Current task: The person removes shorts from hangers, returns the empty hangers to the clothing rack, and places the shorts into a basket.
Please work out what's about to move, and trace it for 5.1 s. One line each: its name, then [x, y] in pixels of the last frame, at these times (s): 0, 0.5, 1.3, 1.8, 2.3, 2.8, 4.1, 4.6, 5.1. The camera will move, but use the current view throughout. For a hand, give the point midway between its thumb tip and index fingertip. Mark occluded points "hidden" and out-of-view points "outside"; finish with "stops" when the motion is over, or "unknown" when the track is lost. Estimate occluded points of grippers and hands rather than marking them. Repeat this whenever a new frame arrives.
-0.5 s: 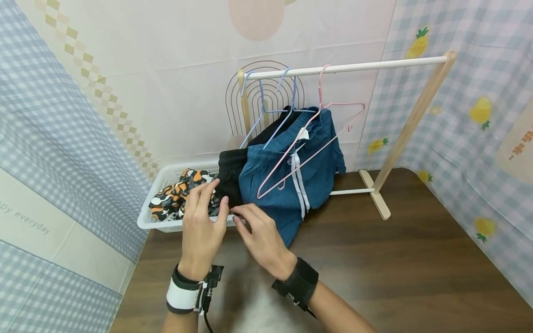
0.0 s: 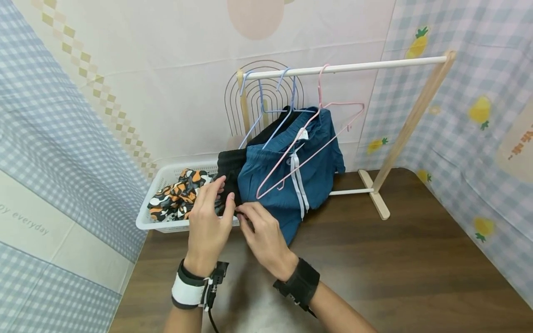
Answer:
light blue wire hanger: [291, 113] [291, 113] [291, 113] [292, 113] [293, 112] [295, 112] [297, 113] [300, 113] [304, 114]
left hand: [231, 186] [239, 182] [245, 178] [248, 177] [252, 174] [252, 172] [252, 171] [250, 167] [250, 163]
right hand: [239, 214] [244, 212] [250, 211] [254, 209] [255, 208] [258, 206] [258, 194] [258, 193] [262, 198]

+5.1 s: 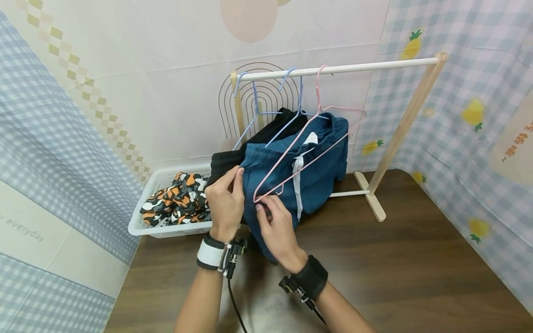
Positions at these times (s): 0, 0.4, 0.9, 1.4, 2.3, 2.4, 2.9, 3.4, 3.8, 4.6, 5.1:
light blue wire hanger: [299, 117] [297, 116] [298, 116] [297, 116] [299, 115] [299, 115] [302, 115] [302, 113] [301, 113] [304, 105] [304, 98]
left hand: [244, 167] [244, 167] [244, 166] [244, 166] [242, 164] [242, 164] [245, 163] [245, 162] [246, 161] [250, 154] [253, 147]
right hand: [257, 202] [266, 205] [284, 182] [289, 162] [284, 137] [283, 137] [278, 137] [276, 136] [276, 134] [279, 125] [282, 117]

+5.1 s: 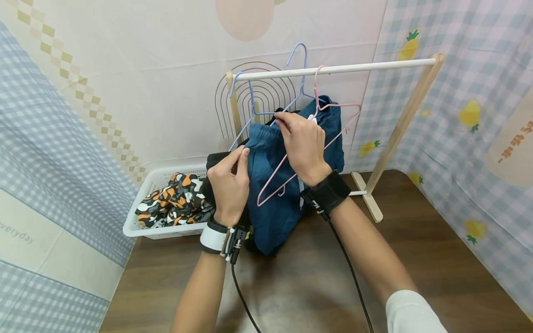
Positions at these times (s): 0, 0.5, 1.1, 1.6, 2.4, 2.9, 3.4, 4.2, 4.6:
teal shorts with white drawstring: [283, 171] [284, 172] [285, 177] [284, 185] [284, 194] [284, 198] [283, 200] stops
light blue wire hanger: [301, 98] [302, 99] [303, 106] [300, 112] [297, 123] [296, 126] [292, 131] [296, 136] [297, 137]
left hand: [249, 148] [252, 145] [252, 150] [251, 155] [250, 170] [249, 176] [246, 181] [248, 184] [249, 186]
right hand: [278, 118] [280, 117] [282, 123] [278, 130] [275, 143] [273, 148] [275, 149] [294, 147] [294, 153]

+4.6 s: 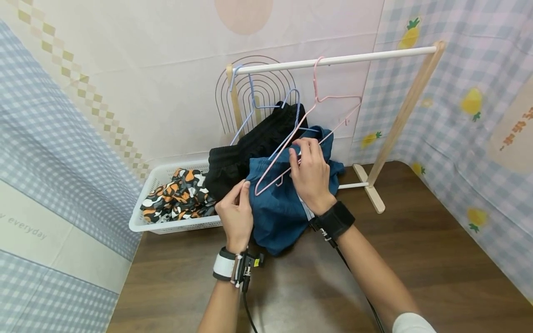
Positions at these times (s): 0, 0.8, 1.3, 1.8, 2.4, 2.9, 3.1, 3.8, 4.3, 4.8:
light blue wire hanger: [297, 130] [301, 140] [301, 141] [299, 143] [297, 147] stops
left hand: [251, 180] [254, 186] [255, 189] [255, 193] [251, 197] stops
right hand: [295, 146] [287, 153] [286, 155] [286, 156] [285, 159] [291, 157] [297, 154] [308, 150] [314, 148] [318, 148]

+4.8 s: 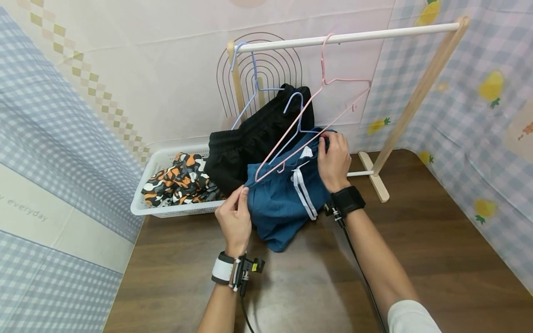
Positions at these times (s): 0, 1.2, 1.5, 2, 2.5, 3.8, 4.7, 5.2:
teal shorts with white drawstring: [291, 189] [289, 189] [290, 189] [290, 190] [290, 193] [289, 198] [288, 203] [292, 206]
light blue wire hanger: [299, 133] [297, 134] [297, 135] [298, 137] [297, 141] [297, 152] [298, 161] [300, 169]
left hand: [249, 186] [247, 187] [248, 187] [247, 188] [247, 189] [244, 198] [242, 202] [241, 206]
right hand: [323, 136] [328, 131] [327, 133] [325, 135] [321, 140] [325, 152] [329, 163] [334, 173]

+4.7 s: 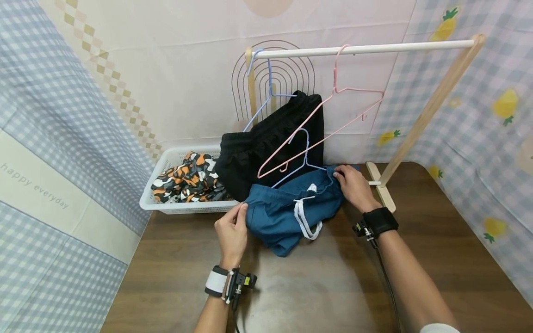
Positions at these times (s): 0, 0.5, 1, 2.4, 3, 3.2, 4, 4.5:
teal shorts with white drawstring: [294, 208] [298, 211] [302, 215] [307, 221] stops
light blue wire hanger: [306, 166] [307, 174] [311, 183] [317, 197] stops
left hand: [249, 203] [247, 207] [248, 210] [249, 218] [247, 220] [249, 220] [264, 217] [260, 214]
right hand: [337, 171] [341, 181] [347, 194] [355, 210] stops

